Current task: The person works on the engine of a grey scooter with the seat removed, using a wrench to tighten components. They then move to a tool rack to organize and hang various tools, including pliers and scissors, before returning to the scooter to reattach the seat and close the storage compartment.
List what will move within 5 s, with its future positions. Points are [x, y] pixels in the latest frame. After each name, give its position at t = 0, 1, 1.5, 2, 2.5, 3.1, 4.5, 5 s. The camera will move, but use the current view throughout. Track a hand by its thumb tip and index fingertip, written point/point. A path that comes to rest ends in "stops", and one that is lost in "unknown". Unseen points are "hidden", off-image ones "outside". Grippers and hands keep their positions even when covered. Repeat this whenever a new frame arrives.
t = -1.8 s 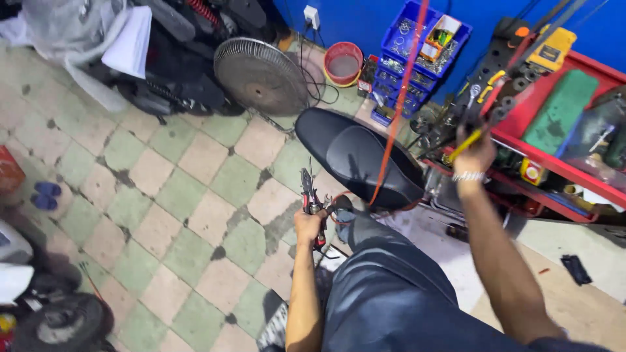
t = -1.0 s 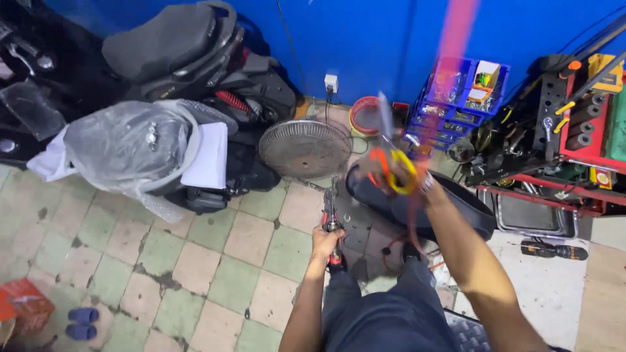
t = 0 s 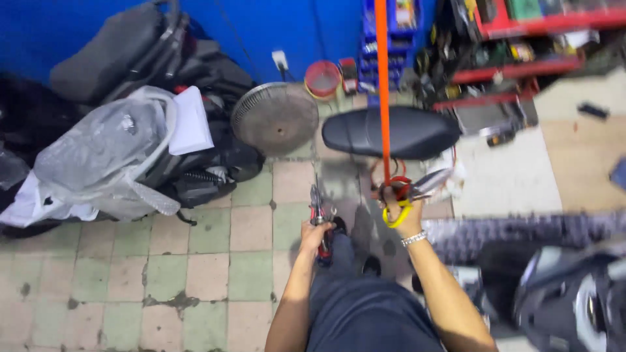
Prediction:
red and yellow scissors: [404, 198] [368, 225] [345, 252] [339, 254] [309, 220] [316, 175] [495, 212] outside
orange air hose: [384, 117] [388, 163] [366, 171] [337, 164] [310, 161] hidden hidden hidden
red and black pliers: [317, 207] [307, 255] [293, 252] [292, 248] [276, 253] [274, 246] [468, 154] [576, 82]
blue air blow gun: [325, 254] [298, 308] [291, 308] [292, 302] hidden hidden hidden [564, 123]
red-handled screwdriver: hidden [300, 299] [291, 294] [292, 289] [277, 294] [279, 288] [457, 191] [566, 114]
left hand: [334, 223]/[329, 220] [320, 281]/[315, 278] [308, 275]/[302, 270] [305, 269]/[302, 265] [291, 276]/[288, 272] [289, 268]/[286, 265] [481, 173]/[472, 173] [591, 102]/[578, 106]
right hand: [385, 184]/[380, 195] [365, 229]/[372, 232] [331, 260]/[343, 258] [320, 262]/[331, 260] [289, 219]/[298, 219] [299, 182]/[310, 182] [494, 219]/[500, 220] outside

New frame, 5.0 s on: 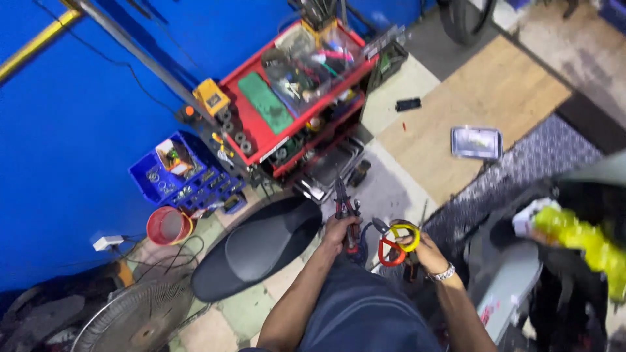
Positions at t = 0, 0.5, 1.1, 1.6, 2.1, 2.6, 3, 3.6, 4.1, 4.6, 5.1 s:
red and yellow scissors: [394, 240] outside outside hidden hidden hidden hidden hidden hidden hidden hidden
red and black pliers: [342, 202] [329, 121] [327, 88] [311, 115] [292, 173] [274, 204] [267, 211] [265, 187] [267, 165] [253, 206] [261, 228]
blue air blow gun: [354, 252] [365, 160] [374, 102] [360, 123] [343, 163] [319, 188] [310, 192] [309, 175] [295, 179] [280, 184] [292, 200]
orange and black screwdriver: [411, 266] [388, 51] outside [365, 74] [287, 120] [225, 120] [202, 118] [190, 129] stops
red-handled screwdriver: [351, 242] [355, 153] [363, 102] [347, 124] [329, 169] [308, 197] [299, 203] [297, 184] [298, 152] [252, 79] [200, 108]
left hand: [362, 221]/[357, 222] [353, 129]/[349, 132] [349, 88]/[349, 89] [336, 106]/[330, 115] [314, 157]/[312, 165] [292, 187]/[294, 194] [284, 197]/[284, 197] [281, 171]/[281, 178] [281, 144]/[281, 154] [255, 193]/[258, 198] [269, 209]/[269, 216]
right hand: [398, 238]/[396, 242] [377, 7]/[377, 31] outside [349, 66]/[350, 70] [291, 125]/[289, 117] [225, 125]/[222, 117] [212, 119]/[204, 107] [287, 159]/[296, 163] [305, 158]/[295, 144] [257, 83]/[253, 73] [199, 109]/[198, 102]

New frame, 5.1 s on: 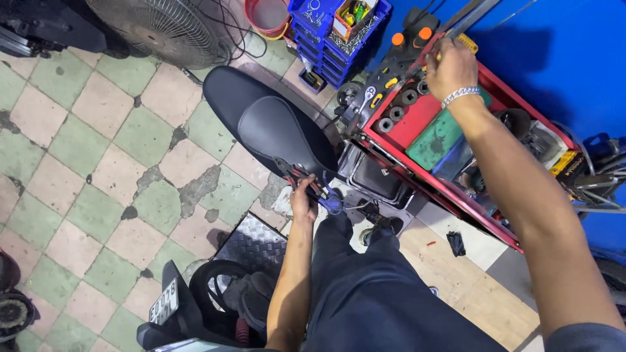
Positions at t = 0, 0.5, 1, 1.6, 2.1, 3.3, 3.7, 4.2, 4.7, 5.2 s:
red and black pliers: [291, 173] [287, 167] [314, 173] [412, 159] [435, 165] [433, 187] [428, 184] [429, 184] [431, 182] [512, 188]
blue air blow gun: [331, 201] [326, 197] [346, 205] [457, 236] [616, 253] outside outside outside outside outside
red-handled screwdriver: [430, 59] [413, 55] [410, 53] [410, 53] hidden hidden hidden hidden hidden hidden
silver wrench: hidden hidden hidden hidden [455, 206] [450, 228] [445, 224] [447, 223] [447, 222] [514, 230]
left hand: [314, 176]/[307, 177] [310, 174]/[305, 172] [334, 173]/[329, 174] [434, 171]/[422, 172] [453, 181]/[445, 182] [448, 203]/[442, 204] [443, 200]/[439, 201] [445, 199]/[439, 201] [446, 198]/[440, 200] [528, 218]/[516, 209]
right hand: [429, 57]/[439, 53] [415, 68]/[412, 64] [376, 173]/[380, 161] [437, 230]/[446, 217] [561, 260]/[576, 244] outside outside outside outside [497, 208]/[476, 215]

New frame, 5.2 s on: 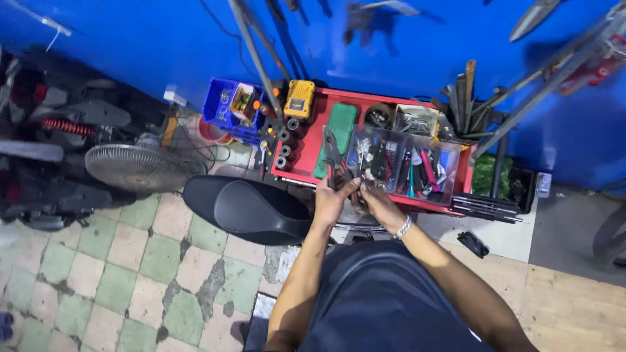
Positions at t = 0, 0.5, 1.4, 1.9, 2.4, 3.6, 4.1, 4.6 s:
red and yellow scissors: [535, 17] [535, 17] [535, 17] [535, 17] [535, 17] [535, 17] outside outside
red and black pliers: [335, 161] [501, 63] outside outside outside outside [463, 137] [502, 68]
silver wrench: [389, 194] [449, 171] [494, 185] [489, 174] [466, 187] hidden [588, 19] [608, 19]
left hand: [363, 178]/[354, 176] [497, 85]/[489, 89] outside outside outside/[617, 2] [591, 77]/[555, 100] [445, 167]/[443, 175] [479, 111]/[472, 117]
right hand: [358, 183]/[352, 196] [439, 176]/[420, 188] [482, 194]/[474, 206] [475, 182]/[465, 193] [452, 180]/[446, 190] [485, 141]/[485, 140] [556, 4]/[531, 12] [577, 16]/[555, 27]

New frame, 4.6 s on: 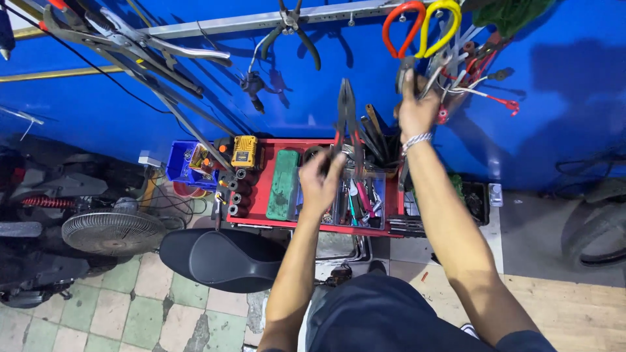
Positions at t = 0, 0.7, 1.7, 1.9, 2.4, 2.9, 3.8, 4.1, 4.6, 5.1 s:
red and black pliers: [347, 122] [353, 35] [353, 35] [353, 35] [353, 35] hidden hidden hidden hidden hidden
silver wrench: [434, 72] [393, 144] outside hidden hidden hidden hidden hidden hidden hidden
thin metal pin: hidden hidden hidden hidden hidden hidden [245, 269] [242, 265] [225, 283] [203, 307]
left hand: [345, 155]/[344, 160] [348, 85]/[341, 84] outside/[27, 72] outside outside/[31, 35] [229, 243]/[233, 245] [248, 262]/[251, 262] [247, 257]/[249, 258] [235, 263]/[240, 263] [202, 306]/[204, 302]
right hand: [412, 73]/[404, 81] [388, 151]/[375, 154] [147, 139]/[145, 126] [155, 178]/[153, 174] [197, 194]/[195, 195] [237, 247]/[237, 250] [238, 239]/[236, 220] [229, 240]/[225, 221] [240, 246]/[228, 221] [228, 323]/[227, 320]

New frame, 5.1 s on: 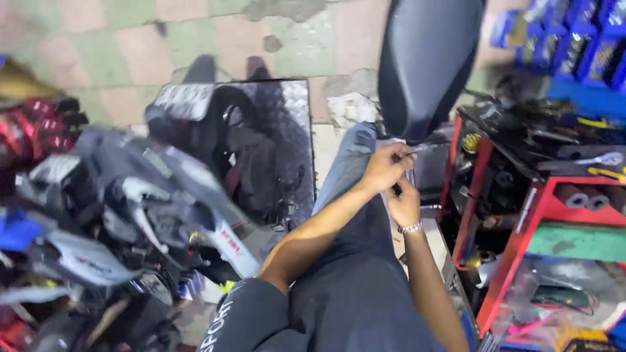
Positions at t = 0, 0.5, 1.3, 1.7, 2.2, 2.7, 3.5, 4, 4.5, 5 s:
black scooter seat: [428, 61] [428, 61] [428, 61] [428, 61] [428, 61] [428, 61] [398, 27] [373, 48] [344, 51] [346, 48]
thin metal pin: [409, 154] [292, 171] [255, 131] [305, 81] outside hidden hidden hidden hidden hidden
left hand: [412, 156]/[413, 151] [281, 171]/[281, 162] [260, 132]/[263, 127] [319, 74]/[321, 73] outside outside outside [419, 4]/outside outside outside
right hand: [386, 181]/[387, 173] [299, 174]/[302, 160] [304, 162]/[307, 148] [355, 117]/[365, 105] [374, 47]/[378, 38] outside outside [345, 5]/outside outside outside

